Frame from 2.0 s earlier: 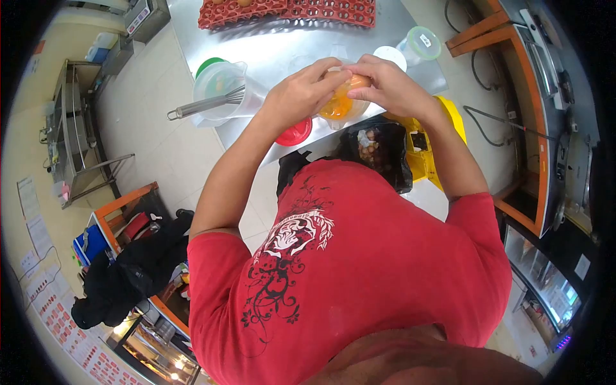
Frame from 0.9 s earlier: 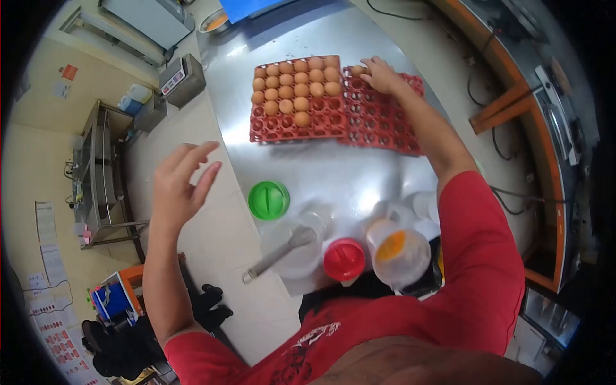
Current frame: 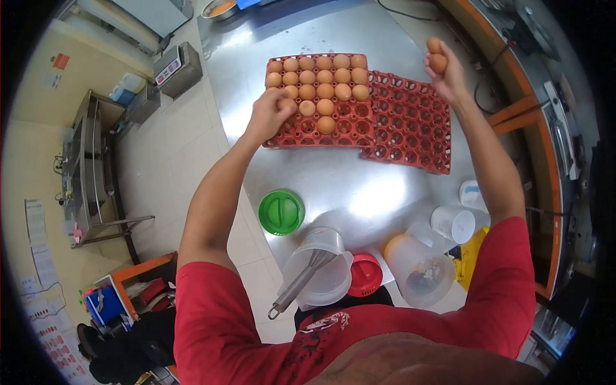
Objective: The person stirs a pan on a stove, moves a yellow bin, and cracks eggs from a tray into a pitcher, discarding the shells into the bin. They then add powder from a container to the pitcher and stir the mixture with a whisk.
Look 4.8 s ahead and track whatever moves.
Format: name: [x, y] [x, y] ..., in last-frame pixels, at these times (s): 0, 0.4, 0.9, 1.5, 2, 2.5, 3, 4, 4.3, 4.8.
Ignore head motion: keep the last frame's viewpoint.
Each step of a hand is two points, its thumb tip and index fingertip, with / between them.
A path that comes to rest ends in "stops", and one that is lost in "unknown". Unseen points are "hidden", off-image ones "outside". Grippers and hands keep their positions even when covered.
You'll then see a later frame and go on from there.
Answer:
brown egg: [435, 46] [502, 131] [489, 261] [463, 284] [447, 289] [443, 285] [459, 300] hidden hidden hidden
brown egg: [438, 64] [502, 156] [486, 282] hidden hidden hidden hidden [460, 283] stops
brown egg: [326, 125] [327, 127] [320, 112] [407, 316] [431, 263] [427, 262] [425, 274] [431, 270] [437, 265] [437, 263]
brown egg: [286, 106] [313, 146] [361, 224] [421, 339] hidden hidden hidden hidden hidden hidden
left hand: [286, 105]/[285, 96] [324, 136]/[331, 117] [328, 121]/[328, 96] [428, 328]/[428, 319] [434, 298]/[446, 280] [429, 296]/[442, 280] [432, 308]/[444, 292] [441, 303]/[448, 284] [442, 300]/[452, 281] [442, 298]/[453, 278]
right hand: [440, 42]/[430, 44] [515, 124]/[492, 119] [492, 267]/[490, 246] [459, 294]/[466, 274] [450, 299]/[442, 281] [442, 295]/[440, 273] [458, 313]/[452, 297] [457, 290]/[464, 276] stops

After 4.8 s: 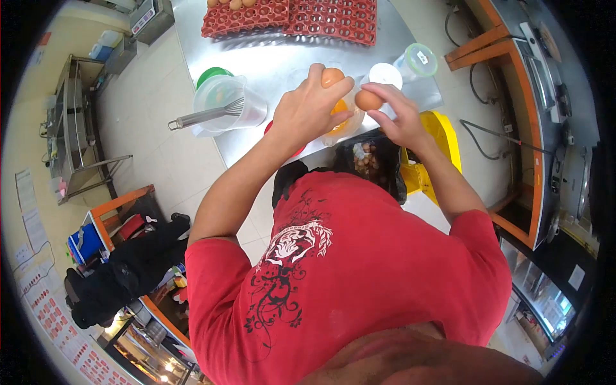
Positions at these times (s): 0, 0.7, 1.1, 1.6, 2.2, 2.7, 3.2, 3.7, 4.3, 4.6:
brown egg: [369, 100] [366, 97] [347, 91] [337, 95] [334, 98] [370, 113] hidden hidden hidden hidden
brown egg: [332, 78] [330, 78] [323, 75] [313, 79] [313, 78] [309, 81] [353, 107] [365, 101] [359, 93] [345, 99]
left hand: [347, 116]/[347, 84] [346, 114]/[346, 84] [342, 111]/[340, 82] [333, 111]/[328, 87] [326, 111]/[325, 89] [327, 106]/[331, 76] [366, 111]/[354, 100] [340, 109]/[334, 82] [340, 111]/[354, 86] [334, 107]/[347, 84]
right hand: [369, 110]/[367, 86] [370, 107]/[367, 84] [349, 91]/[340, 84] [337, 97]/[329, 83] [340, 101]/[333, 83] [370, 119]/[364, 107] [366, 125]/[361, 93] [370, 112]/[364, 86] [357, 103]/[351, 80] [345, 98]/[335, 90]

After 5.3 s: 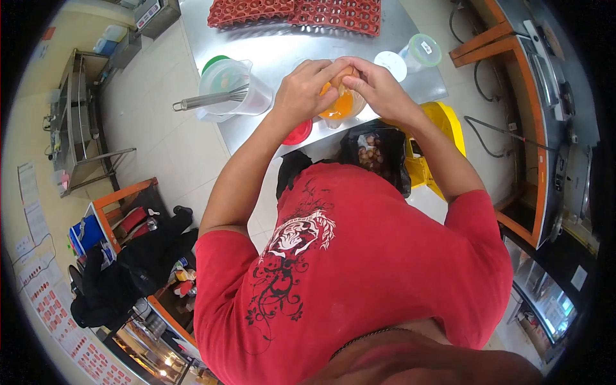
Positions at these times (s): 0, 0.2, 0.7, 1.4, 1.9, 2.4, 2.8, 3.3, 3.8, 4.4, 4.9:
brown egg: hidden hidden hidden hidden [347, 84] [351, 98] [390, 69] [373, 80] [349, 74] [342, 74] [340, 78]
left hand: [332, 85]/[345, 61] [329, 87]/[347, 62] [342, 107]/[347, 67] [293, 61]/[307, 49] [356, 86]/[351, 72] [366, 106]/[356, 69] [327, 66]/[324, 51] [344, 75]/[341, 56] [348, 89]/[362, 68] [335, 82]/[346, 62] [331, 86]/[344, 67]
right hand: [345, 79]/[338, 67] [350, 80]/[342, 67] [357, 92]/[351, 78] [382, 149]/[386, 146] [383, 107]/[382, 82] [355, 112]/[351, 83] [383, 82]/[388, 58] [375, 90]/[377, 65] [355, 81]/[347, 64] [341, 77]/[335, 64] [338, 82]/[334, 68]

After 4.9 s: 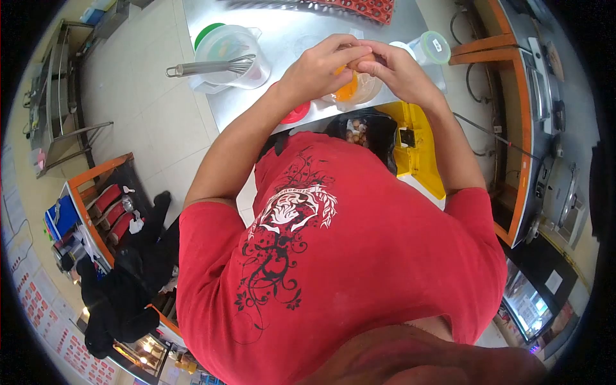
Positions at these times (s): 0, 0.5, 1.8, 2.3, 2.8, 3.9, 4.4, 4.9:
brown egg: [361, 61] [358, 63] [408, 78] hidden hidden hidden hidden hidden
left hand: [349, 68]/[369, 50] [344, 70]/[365, 51] [333, 85]/[339, 64] [333, 93]/[337, 76] [309, 90]/[311, 70] outside outside outside
right hand: [358, 65]/[353, 49] [356, 68]/[350, 50] [403, 89]/[391, 75] [398, 78]/[382, 76] [381, 155]/[383, 153] outside outside outside

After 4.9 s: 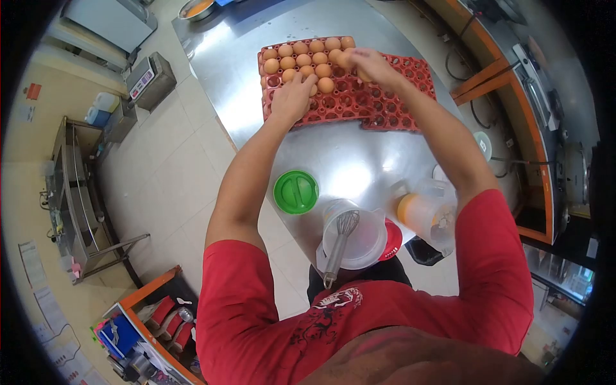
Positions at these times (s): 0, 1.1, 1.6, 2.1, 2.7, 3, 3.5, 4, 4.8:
brown egg: [339, 58] [481, 160] [475, 191] [463, 202] [452, 203] [439, 205] [439, 203] [447, 247] hidden
brown egg: hidden [488, 184] [494, 213] hidden hidden hidden hidden hidden [480, 217]
pale brown egg: [311, 89] [447, 278] [448, 238] [446, 212] [454, 206] [443, 209] [444, 210] [436, 227] [447, 218]
left hand: [310, 100]/[311, 81] [473, 298]/[460, 290] [472, 250]/[471, 235] [465, 232]/[465, 222] [466, 233]/[469, 217] [453, 239]/[457, 219] [455, 239]/[460, 218] [459, 244]/[462, 231] [464, 241]/[465, 227]
right hand: [348, 59]/[345, 60] [497, 166]/[481, 164] [485, 215]/[488, 191] [478, 227]/[482, 209] [478, 231]/[471, 215] [468, 235]/[458, 221] [470, 237]/[465, 218] [462, 237]/[460, 232] [477, 227]/[481, 210]

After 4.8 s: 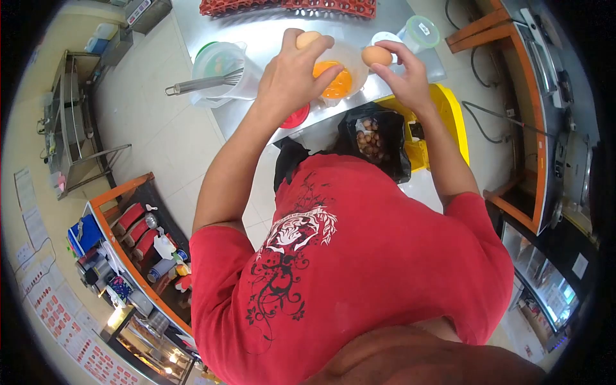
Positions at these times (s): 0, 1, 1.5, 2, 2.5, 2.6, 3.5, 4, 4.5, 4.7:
brown egg: [376, 57] [337, 56] [364, 64] hidden hidden hidden hidden hidden hidden hidden
pale brown egg: [309, 40] [313, 40] [317, 39] [365, 60] [367, 57] [367, 53] [346, 58] [383, 132] hidden hidden
brown egg: hidden hidden hidden hidden hidden hidden hidden [321, 53] [377, 51] [374, 53]
left hand: [337, 69]/[328, 44] [328, 72]/[329, 46] [333, 63]/[335, 37] [380, 67]/[365, 59] [340, 58]/[337, 34] [342, 64]/[349, 37] [331, 71]/[343, 44] [337, 55]/[329, 39] [353, 42]/[341, 25] [340, 47]/[332, 27]
right hand: [373, 68]/[378, 48] [332, 58]/[332, 47] [360, 74]/[353, 60] [370, 77]/[366, 45] [368, 68]/[365, 46] [368, 62]/[365, 40] [340, 62]/[337, 52] [388, 103]/[380, 72] [373, 62]/[372, 37] [370, 65]/[367, 42]

